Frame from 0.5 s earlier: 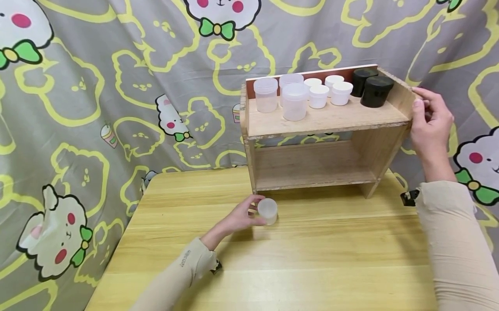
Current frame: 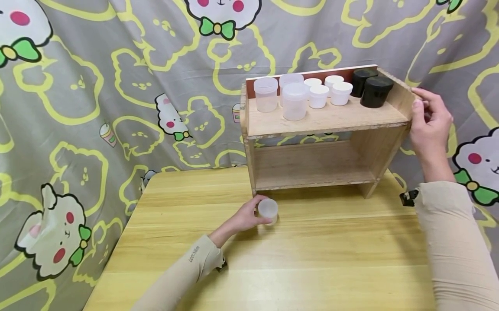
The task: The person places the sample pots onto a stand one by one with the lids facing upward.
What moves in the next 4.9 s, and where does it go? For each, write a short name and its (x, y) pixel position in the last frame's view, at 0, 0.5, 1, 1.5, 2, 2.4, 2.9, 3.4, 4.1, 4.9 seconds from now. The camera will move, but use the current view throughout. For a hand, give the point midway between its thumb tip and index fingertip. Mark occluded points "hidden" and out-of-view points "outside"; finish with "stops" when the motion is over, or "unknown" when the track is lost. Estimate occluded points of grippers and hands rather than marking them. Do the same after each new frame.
translucent plastic sample pot with lid: (268, 212) (268, 212) (267, 203) (265, 190) (264, 172) (265, 150) (260, 114) (266, 96) (266, 95) (270, 102)
left hand: (272, 212) (272, 213) (271, 203) (269, 190) (269, 170) (268, 147) (263, 107) (268, 92) (267, 88) (273, 95)

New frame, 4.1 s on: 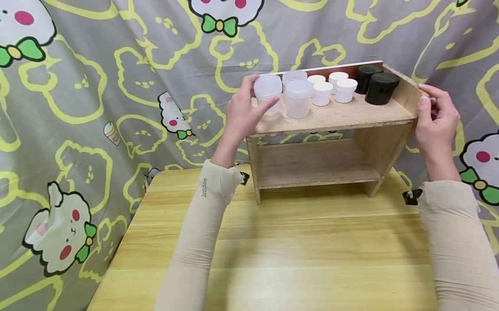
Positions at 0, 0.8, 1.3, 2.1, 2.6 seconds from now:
translucent plastic sample pot with lid: (269, 92) (273, 100) stops

